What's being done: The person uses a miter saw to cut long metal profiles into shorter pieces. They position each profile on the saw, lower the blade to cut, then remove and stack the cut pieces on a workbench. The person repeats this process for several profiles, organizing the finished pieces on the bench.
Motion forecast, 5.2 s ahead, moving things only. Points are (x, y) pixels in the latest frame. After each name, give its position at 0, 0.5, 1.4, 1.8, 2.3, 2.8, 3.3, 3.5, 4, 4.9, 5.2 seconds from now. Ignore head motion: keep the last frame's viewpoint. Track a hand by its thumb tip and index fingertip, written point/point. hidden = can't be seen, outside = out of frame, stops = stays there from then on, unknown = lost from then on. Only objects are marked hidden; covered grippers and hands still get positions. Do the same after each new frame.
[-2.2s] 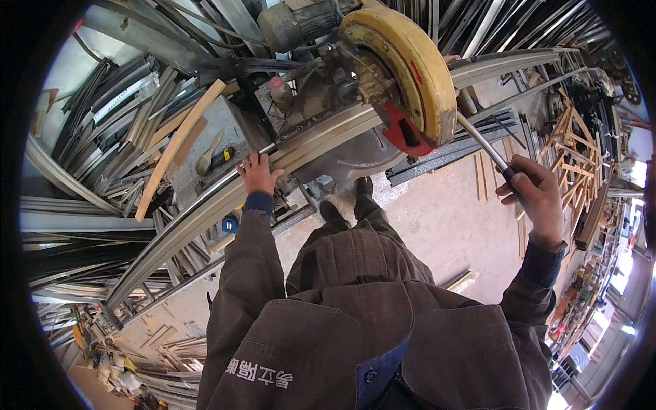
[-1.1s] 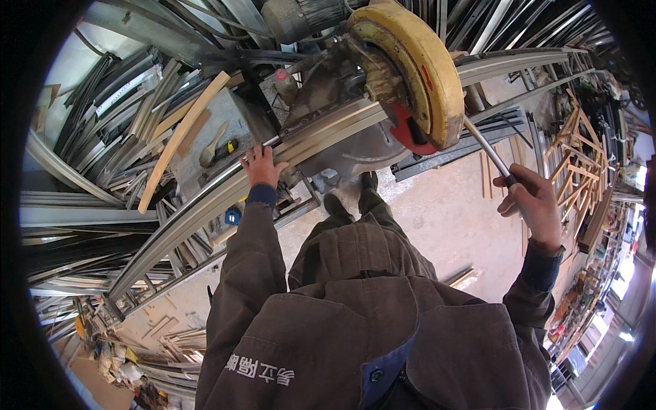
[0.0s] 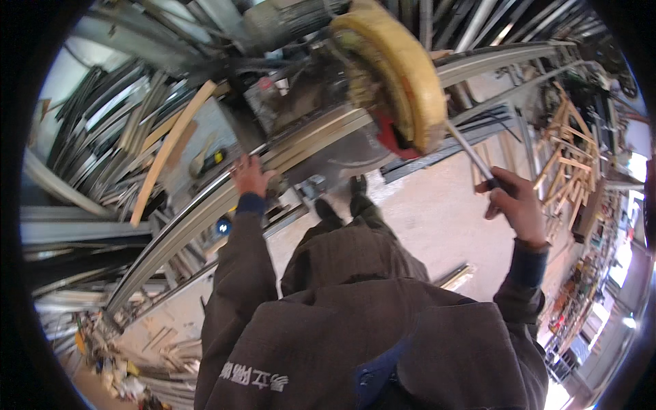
yellow miter saw head with lever handle: (400, 80) (391, 82) (387, 81) (396, 89) (396, 92) (397, 94) (397, 95) (398, 96) (396, 99) stops
right hand: (494, 194)/(489, 171) (490, 194)/(482, 176) (474, 204)/(472, 186) (473, 206)/(469, 194) (462, 207)/(463, 210) (459, 206)/(461, 210) (457, 207)/(459, 210) (454, 207)/(457, 211) (446, 206)/(451, 211) (437, 205)/(440, 205) (435, 204)/(438, 205)

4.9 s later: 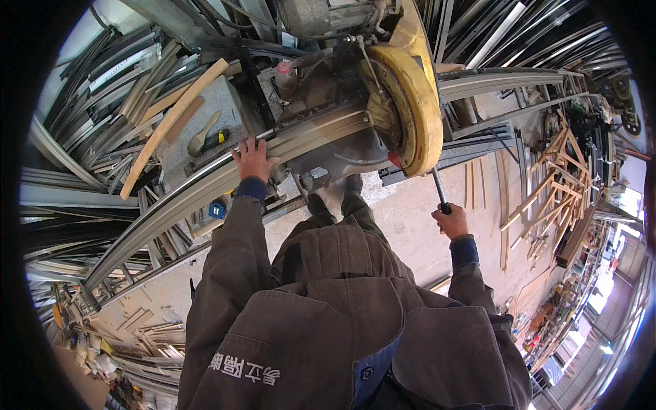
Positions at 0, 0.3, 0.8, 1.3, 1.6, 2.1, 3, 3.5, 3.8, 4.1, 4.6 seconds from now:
yellow miter saw head with lever handle: (407, 108) (406, 108) (404, 108) (415, 98) (422, 79) (422, 67) (407, 61) stops
long dark bronze metal profile: (211, 186) (212, 185) (212, 185) (211, 186) (212, 187) (226, 215) (209, 236) (248, 264) (272, 289) (278, 298) (284, 319)
left hand: (276, 159)/(262, 141) (276, 159)/(263, 141) (276, 158)/(263, 142) (276, 158)/(261, 142) (277, 159)/(261, 142) (291, 193)/(277, 175) (321, 256)/(317, 254) (307, 275)/(311, 265) (287, 295)/(291, 278) (286, 312)/(295, 296) (292, 353)/(295, 330)
right hand: (434, 213)/(437, 214) (432, 212)/(435, 213) (426, 209)/(429, 211) (463, 217)/(468, 205) (506, 198)/(508, 180) (543, 151)/(533, 147) (332, 183)/(323, 168) (384, 236)/(386, 224) (426, 264)/(424, 258) (432, 280)/(429, 276) (429, 278)/(425, 273)

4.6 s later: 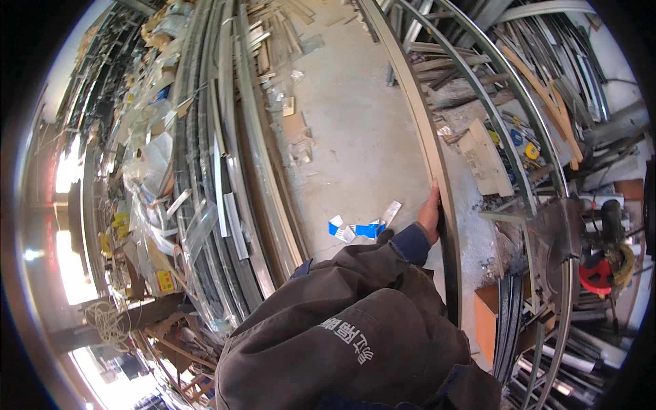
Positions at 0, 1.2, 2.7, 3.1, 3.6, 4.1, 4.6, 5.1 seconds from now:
long dark bronze metal profile: (439, 179) outside outside outside outside outside outside outside
left hand: (434, 182)/(452, 193) outside outside outside outside outside outside outside
right hand: (449, 337)/(454, 332) (420, 287)/(409, 279) outside (289, 405)/(288, 400) outside outside outside outside

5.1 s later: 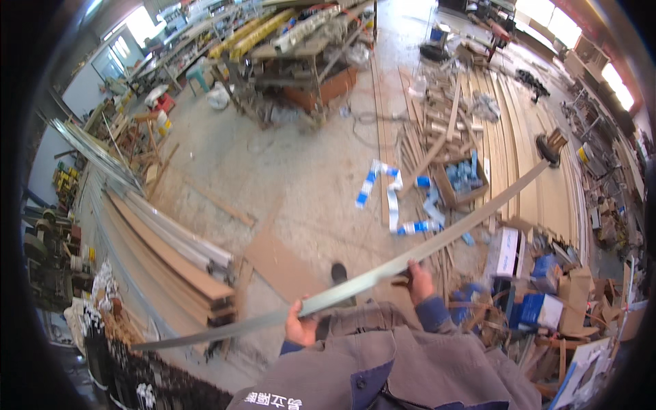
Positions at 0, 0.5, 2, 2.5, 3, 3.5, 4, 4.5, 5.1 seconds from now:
long dark bronze metal profile: (354, 286) (329, 146) (357, 26) (364, 10) outside outside outside outside outside
left hand: (297, 305)/(303, 300) (307, 142)/(301, 136) (365, 12)/(361, 15) outside outside outside outside stops
right hand: (412, 260)/(404, 260) (376, 129)/(369, 134) (401, 31)/(396, 33) (414, 10)/(410, 11) outside/(412, 0) outside outside outside (380, 3)/(379, 6)

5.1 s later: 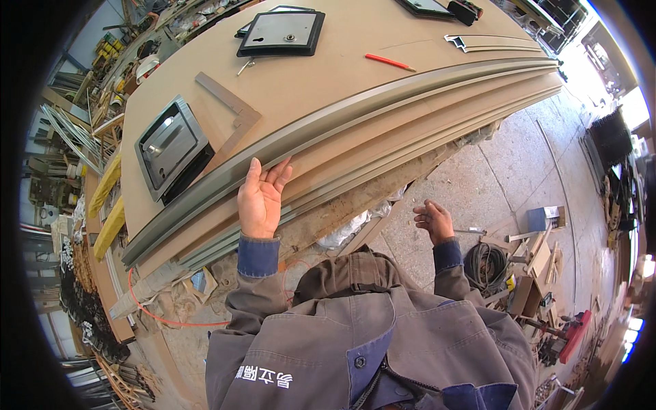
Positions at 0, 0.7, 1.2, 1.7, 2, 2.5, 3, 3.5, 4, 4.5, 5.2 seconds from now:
long dark bronze metal profile: (297, 136) (296, 129) (316, 124) stops
long flat pale metal profile: (354, 176) (354, 176) (354, 176) (337, 185) (344, 184) (344, 182) (345, 198) (336, 196) (369, 140) (400, 128) (405, 114)
left hand: (253, 161)/(268, 151) (244, 150)/(273, 153) (293, 226)/(304, 230) (250, 237)/(257, 226) (253, 225)/(263, 222) (249, 226)/(259, 217) (252, 237)/(260, 232) (194, 269)/(195, 257) (174, 260)/(178, 250) (166, 264)/(177, 258) (170, 257)/(182, 245)
right hand: (429, 203)/(423, 201) (418, 219)/(412, 220) (467, 143)/(454, 144) (474, 117)/(463, 116) (472, 119)/(462, 118) (477, 121)/(467, 120) (497, 119)/(482, 119) (514, 117)/(491, 111) (457, 115)/(464, 98) (461, 102)/(450, 107) (457, 96)/(446, 115)

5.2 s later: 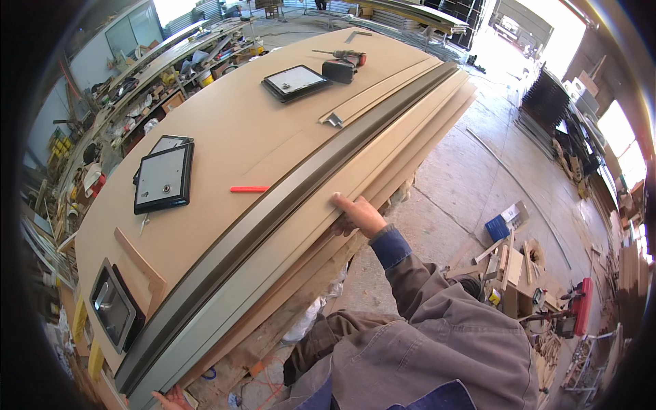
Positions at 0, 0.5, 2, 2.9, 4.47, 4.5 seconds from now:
long flat pale metal profile: (295, 228) (257, 275) (223, 301) (237, 289) (274, 227) (274, 227)
left hand: (149, 389)/(156, 378) (182, 392)/(169, 390) (132, 395)/(127, 394) (132, 395)/(128, 394) (133, 387)/(130, 386) (141, 387)/(138, 385)
right hand: (335, 195)/(334, 216) (351, 217)/(340, 192) (328, 197)/(327, 196) (333, 197)/(331, 197) (310, 244)/(316, 267) (319, 248)/(322, 268)

